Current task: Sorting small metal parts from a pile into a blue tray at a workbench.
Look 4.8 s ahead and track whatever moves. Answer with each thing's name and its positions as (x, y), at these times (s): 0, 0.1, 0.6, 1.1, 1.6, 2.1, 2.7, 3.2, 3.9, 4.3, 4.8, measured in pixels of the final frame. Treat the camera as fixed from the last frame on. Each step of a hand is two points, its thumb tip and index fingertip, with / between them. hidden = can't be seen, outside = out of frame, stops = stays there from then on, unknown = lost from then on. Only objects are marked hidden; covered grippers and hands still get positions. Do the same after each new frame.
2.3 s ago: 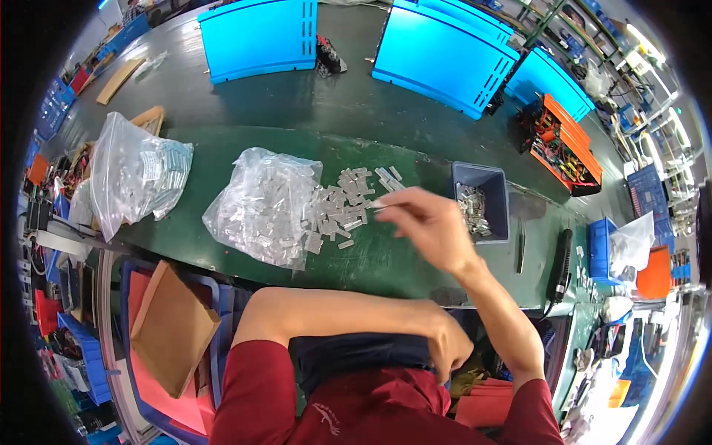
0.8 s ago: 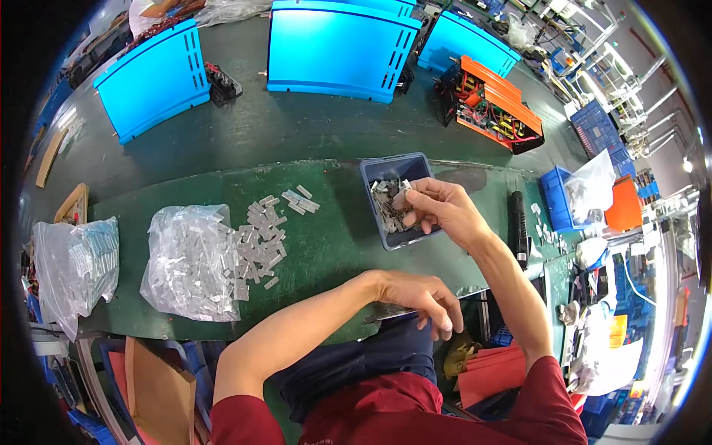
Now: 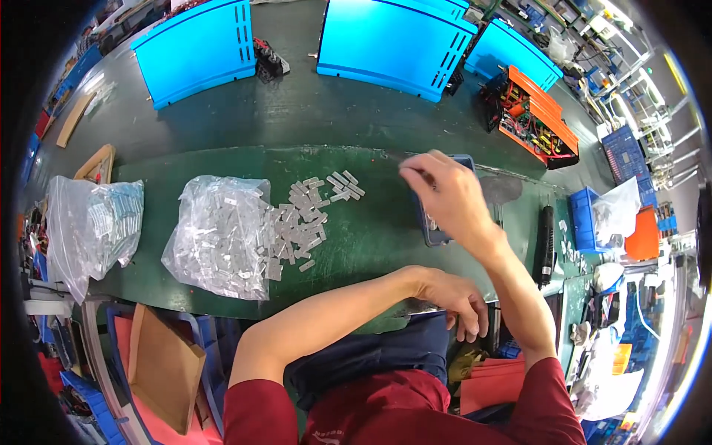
small flat metal strip: hidden hidden hidden hidden hidden hidden (453, 180) (449, 182) (447, 183) (373, 178) hidden
right hand: (405, 180)/(405, 167) (428, 191)/(428, 173) (436, 203)/(433, 192) (445, 189)/(442, 186) (419, 191)/(419, 176) (433, 200)/(434, 186) (447, 187)/(440, 185) (447, 187)/(440, 184) (447, 184)/(432, 185) (370, 187)/(360, 185) (347, 185)/(330, 189)

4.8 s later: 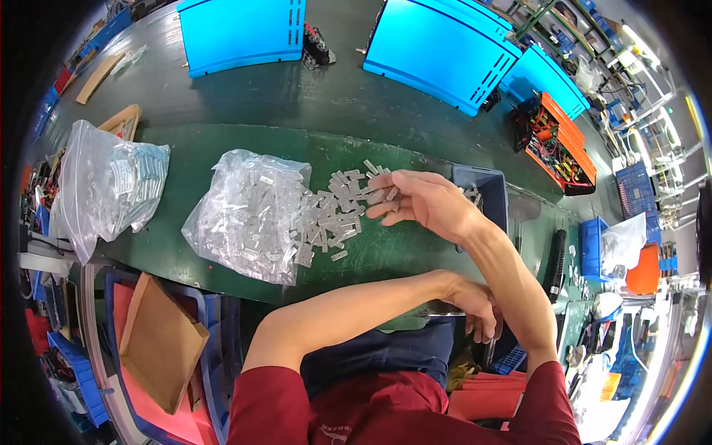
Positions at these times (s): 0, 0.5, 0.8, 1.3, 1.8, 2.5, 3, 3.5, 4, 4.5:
right hand: (391, 183)/(371, 185) (370, 233)/(327, 208) (385, 202)/(371, 187) (376, 189)/(373, 179) (318, 212)/(301, 198) (461, 227)/(460, 202) (478, 197)/(472, 196) (480, 201)/(476, 193) (377, 208)/(369, 192) (459, 221)/(457, 188)

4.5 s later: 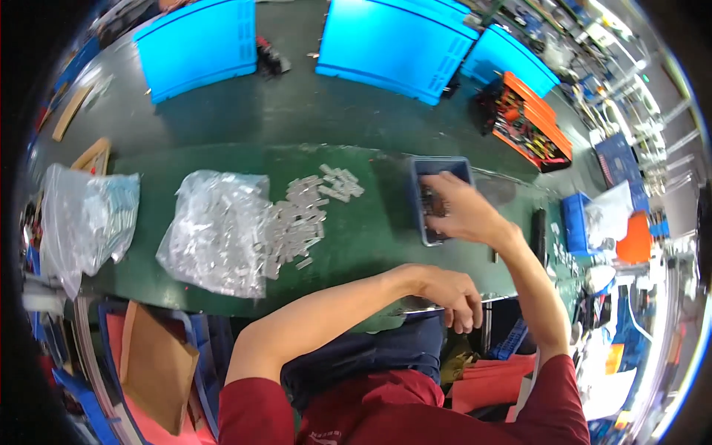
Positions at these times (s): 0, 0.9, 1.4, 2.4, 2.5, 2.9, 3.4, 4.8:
small flat metal strip: hidden (443, 195) (421, 195) (342, 178) (347, 180) hidden hidden hidden
left hand: (463, 328)/(470, 329) (464, 327)/(468, 328) (465, 327)/(469, 326) (467, 338)/(479, 334) (467, 336)/(478, 333) (466, 335)/(472, 334) (457, 256)/(465, 255) (404, 148)/(416, 177)
right hand: (428, 214)/(423, 180) (447, 187)/(438, 189) (426, 189)/(414, 189) (349, 181)/(345, 170) (355, 181)/(349, 169) (432, 180)/(431, 162) (419, 210)/(415, 193) (429, 179)/(429, 160)

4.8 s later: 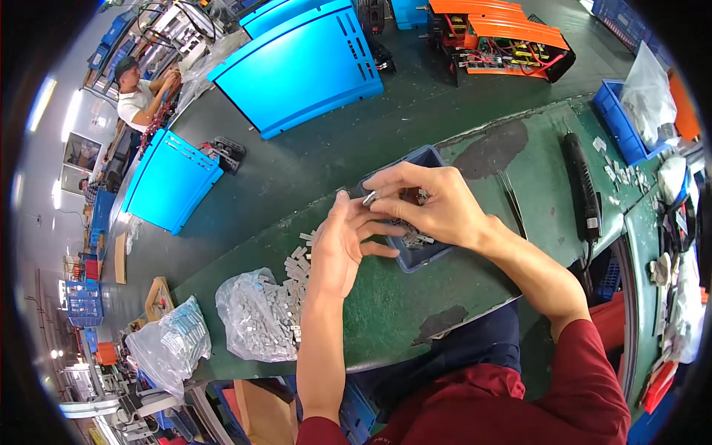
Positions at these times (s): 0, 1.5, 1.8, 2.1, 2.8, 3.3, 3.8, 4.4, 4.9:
small flat metal strip: (369, 199) hidden hidden hidden hidden (359, 243) (344, 239) hidden hidden
small flat metal strip: hidden hidden hidden (398, 197) (392, 188) (370, 220) (353, 217) hidden hidden
left hand: (335, 192)/(379, 200) (371, 196)/(353, 173) (375, 203)/(353, 178) (373, 205)/(354, 181) (348, 211)/(360, 199) (338, 208)/(367, 204) (329, 207)/(359, 187) (239, 253)/(262, 263) (301, 273)/(297, 269)
right hand: (379, 206)/(369, 185) (423, 239)/(402, 206) (415, 220)/(407, 209) (402, 200)/(393, 185) (393, 191)/(389, 191) (382, 222)/(361, 209) (394, 182)/(383, 169) (350, 231)/(339, 228) (385, 209)/(375, 199)

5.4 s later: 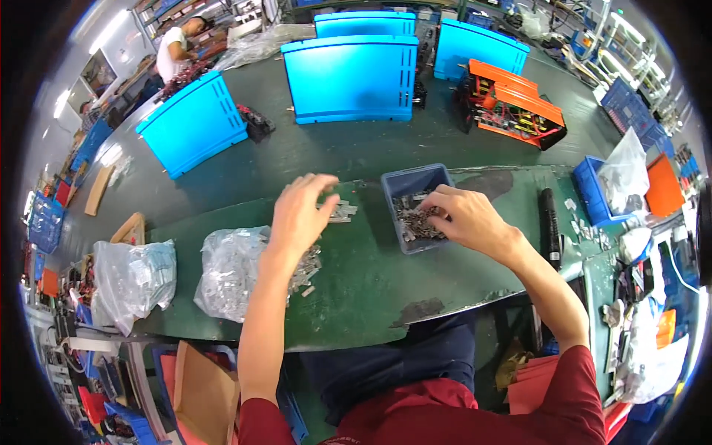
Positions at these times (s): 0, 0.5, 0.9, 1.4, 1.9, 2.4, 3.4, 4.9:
small flat metal strip: hidden hidden (418, 203) (418, 194) (410, 200) (377, 224) hidden hidden
left hand: (332, 201)/(332, 186) (366, 200)/(366, 191) (371, 203)/(372, 194) (379, 205)/(380, 195) (378, 205)/(381, 196) (369, 191)/(398, 201) (364, 197)/(378, 199) (380, 205)/(398, 215)
right hand: (431, 222)/(427, 206) (410, 238)/(398, 210) (415, 207)/(415, 205) (417, 201)/(412, 185) (412, 207)/(407, 191) (388, 215)/(379, 206) (410, 240)/(397, 211) (421, 196)/(411, 194)

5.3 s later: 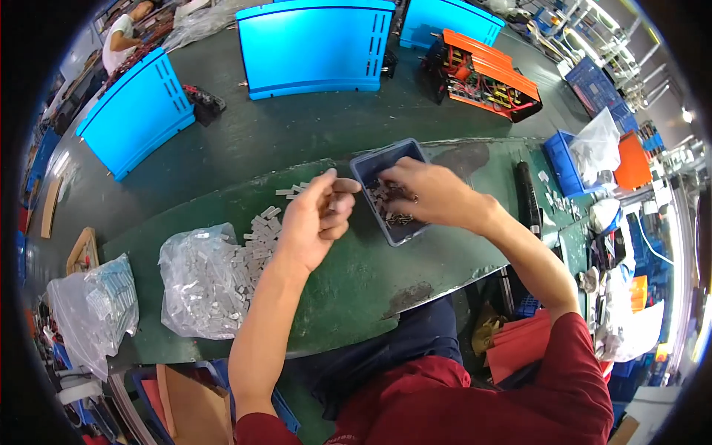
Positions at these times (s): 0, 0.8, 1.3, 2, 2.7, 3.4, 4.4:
small flat metal strip: (381, 198) (339, 238) (339, 238) (339, 238) (339, 238) hidden hidden
small flat metal strip: hidden (389, 172) (357, 205) hidden hidden hidden hidden
left hand: (329, 172)/(353, 191) (324, 170)/(345, 190) (342, 180)/(373, 205) (253, 153)/(258, 192) (256, 224)/(253, 245) (298, 254)/(295, 247) (361, 171)/(357, 161)
right hand: (391, 199)/(384, 176) (391, 179)/(386, 178) (368, 205)/(349, 190) (415, 154)/(413, 141) (428, 153)/(428, 141) (428, 152)/(429, 138) (417, 161)/(408, 152)

